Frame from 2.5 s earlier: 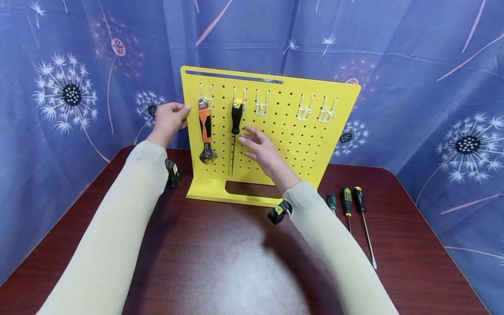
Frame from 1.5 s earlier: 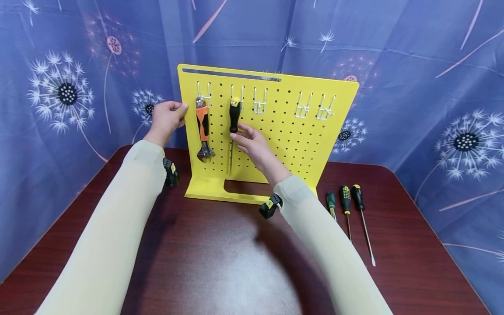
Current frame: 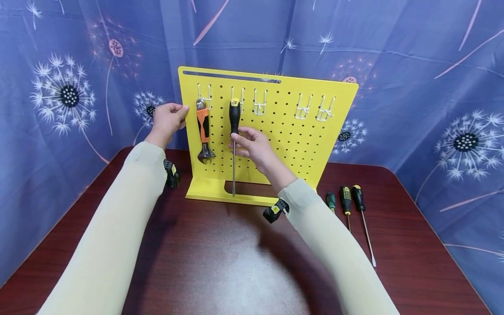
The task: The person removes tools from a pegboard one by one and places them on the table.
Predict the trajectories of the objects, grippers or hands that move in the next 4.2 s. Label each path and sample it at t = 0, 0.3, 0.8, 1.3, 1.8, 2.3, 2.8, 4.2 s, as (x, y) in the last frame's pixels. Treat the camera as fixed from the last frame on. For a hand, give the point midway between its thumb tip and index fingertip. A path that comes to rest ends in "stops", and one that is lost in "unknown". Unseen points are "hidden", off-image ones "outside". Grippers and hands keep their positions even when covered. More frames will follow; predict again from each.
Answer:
black and yellow flathead screwdriver: (235, 140) (234, 141) (232, 143) (232, 144) (231, 143) (233, 144) (235, 149) (295, 187)
right hand: (236, 132) (235, 134) (232, 137) (231, 138) (231, 137) (233, 137) (236, 143) (297, 176)

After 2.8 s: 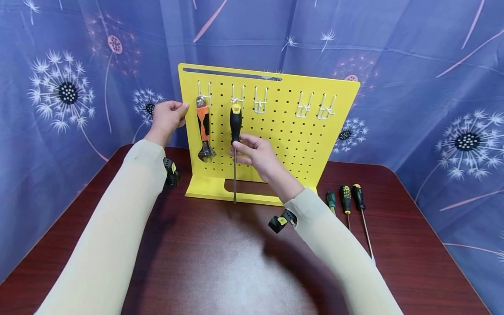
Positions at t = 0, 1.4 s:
black and yellow flathead screwdriver: (235, 147) (295, 186)
right hand: (236, 141) (297, 175)

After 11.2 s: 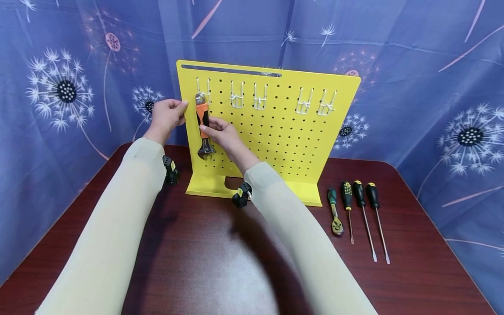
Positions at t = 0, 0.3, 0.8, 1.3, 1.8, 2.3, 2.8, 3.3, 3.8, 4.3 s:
orange and black adjustable wrench: (203, 126) (203, 128) (202, 133) (203, 137) (203, 140) (202, 140) (206, 142) (215, 144) (244, 153) (274, 171)
right hand: (204, 122) (203, 124) (201, 131) (202, 134) (202, 135) (200, 137) (205, 139) (213, 141) (243, 152) (273, 168)

